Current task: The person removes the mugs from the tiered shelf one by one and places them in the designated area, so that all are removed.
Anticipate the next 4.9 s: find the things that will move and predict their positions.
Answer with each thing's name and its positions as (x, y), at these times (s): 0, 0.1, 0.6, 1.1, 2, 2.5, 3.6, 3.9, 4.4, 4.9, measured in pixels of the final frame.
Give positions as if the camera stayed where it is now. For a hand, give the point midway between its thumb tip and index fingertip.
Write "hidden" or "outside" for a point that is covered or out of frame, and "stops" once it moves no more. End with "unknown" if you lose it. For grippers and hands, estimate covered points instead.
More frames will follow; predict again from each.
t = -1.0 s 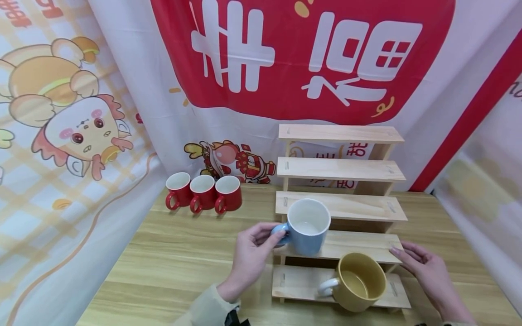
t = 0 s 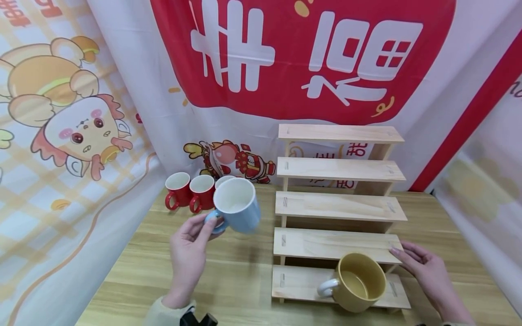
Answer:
light blue mug: (237, 205) (227, 203) (185, 205) (167, 215) (166, 226) stops
left hand: (211, 215) (202, 214) (164, 219) (149, 229) (149, 236) (150, 236) (144, 238) (136, 233) (163, 215) (235, 220)

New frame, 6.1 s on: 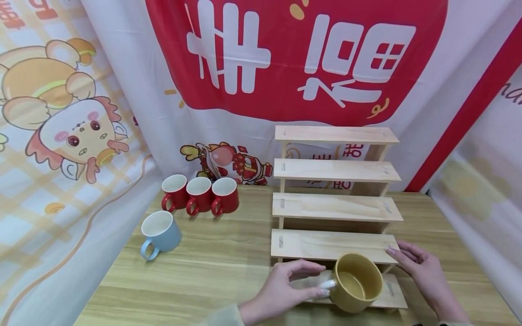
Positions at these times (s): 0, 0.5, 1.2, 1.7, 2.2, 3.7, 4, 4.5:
mustard yellow mug with white handle: (356, 283) (356, 283) (356, 283) (356, 283) (356, 283) (305, 261) (282, 248) (237, 221)
left hand: (320, 279) (327, 288) (326, 286) (327, 287) (325, 287) (273, 266) (251, 254) (210, 233)

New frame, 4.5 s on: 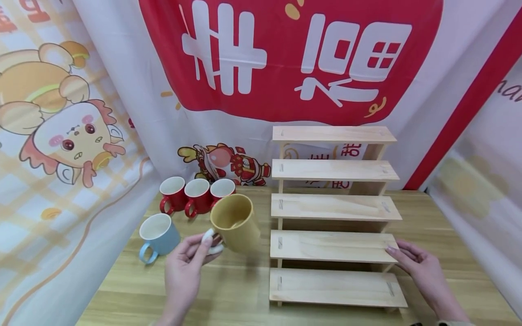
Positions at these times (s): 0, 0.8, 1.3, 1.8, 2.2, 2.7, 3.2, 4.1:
mustard yellow mug with white handle: (235, 223) (198, 224) (190, 229) (189, 231) (189, 232) stops
left hand: (208, 236) (179, 236) (172, 241) (173, 243) (173, 244) (171, 247) (171, 239) (237, 221)

